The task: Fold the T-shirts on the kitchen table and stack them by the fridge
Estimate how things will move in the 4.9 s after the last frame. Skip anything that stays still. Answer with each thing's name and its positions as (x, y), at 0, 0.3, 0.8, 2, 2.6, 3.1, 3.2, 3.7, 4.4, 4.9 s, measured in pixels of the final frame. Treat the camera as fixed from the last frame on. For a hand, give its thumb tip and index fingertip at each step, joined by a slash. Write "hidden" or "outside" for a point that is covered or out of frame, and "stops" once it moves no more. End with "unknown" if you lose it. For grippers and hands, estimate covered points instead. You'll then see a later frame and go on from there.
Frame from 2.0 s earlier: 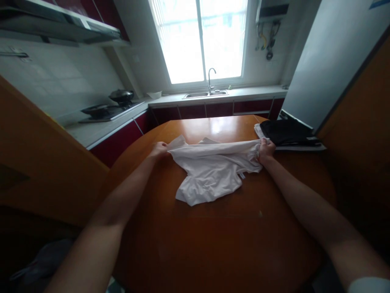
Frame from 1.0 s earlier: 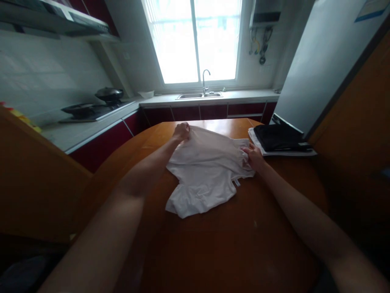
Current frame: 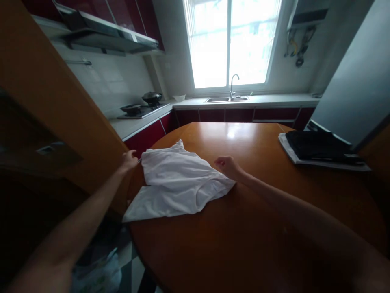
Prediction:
white T-shirt: (177, 181) (179, 175) (180, 168) (213, 173) (213, 150) (225, 120) (227, 107) (221, 131) (223, 145) (223, 150)
left hand: (140, 155)/(142, 152) (180, 190)/(187, 179) (186, 175)/(192, 172) (197, 157)/(202, 162) (187, 150)/(190, 151) unknown
right hand: (217, 166)/(214, 167) (227, 180)/(227, 179) (234, 170)/(236, 167) (236, 190)/(231, 179) (252, 142)/(252, 138) (260, 93)/(264, 94) (266, 76)/(270, 79) (250, 142)/(244, 140) (260, 164)/(253, 161) (253, 162)/(251, 166)

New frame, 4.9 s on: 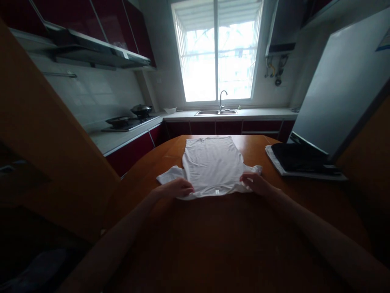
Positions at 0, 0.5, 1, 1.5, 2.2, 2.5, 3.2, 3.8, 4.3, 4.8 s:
white T-shirt: (213, 165) (211, 173) (214, 173) (216, 174) (219, 177) (219, 181) (218, 183) (219, 191) (218, 193) (215, 192)
left hand: (195, 188)/(193, 192) (174, 175)/(174, 169) (189, 178)/(195, 172) (200, 196)/(203, 185) (204, 224)/(202, 227) (204, 221)/(205, 224) (175, 193)/(169, 184) (179, 212)/(179, 196) (187, 187)/(188, 177) (193, 153)/(193, 151)
right hand: (244, 176)/(242, 180) (257, 175)/(258, 177) (262, 169)/(259, 168) (250, 188)/(252, 176) (244, 226)/(245, 230) (244, 231)/(247, 233) (251, 195)/(254, 183) (244, 235)/(238, 210) (247, 184)/(249, 175) (237, 154)/(236, 150)

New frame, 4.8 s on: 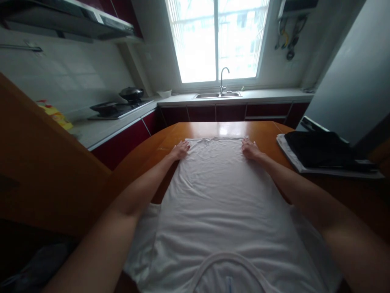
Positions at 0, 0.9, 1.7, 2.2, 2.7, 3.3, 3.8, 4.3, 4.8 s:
left hand: (190, 146)/(190, 143) (197, 139)/(195, 136) (201, 165)/(202, 158) (206, 177)/(208, 166) (219, 219)/(224, 197) (222, 230)/(224, 206) (210, 248)/(220, 213) (197, 239)/(209, 205) (147, 200)/(143, 188)
right hand: (242, 146)/(241, 142) (241, 139)/(245, 135) (233, 161)/(233, 153) (236, 168)/(236, 158) (231, 201)/(228, 183) (234, 213)/(230, 194) (232, 233)/(221, 207) (230, 257)/(216, 221) outside/(192, 258)

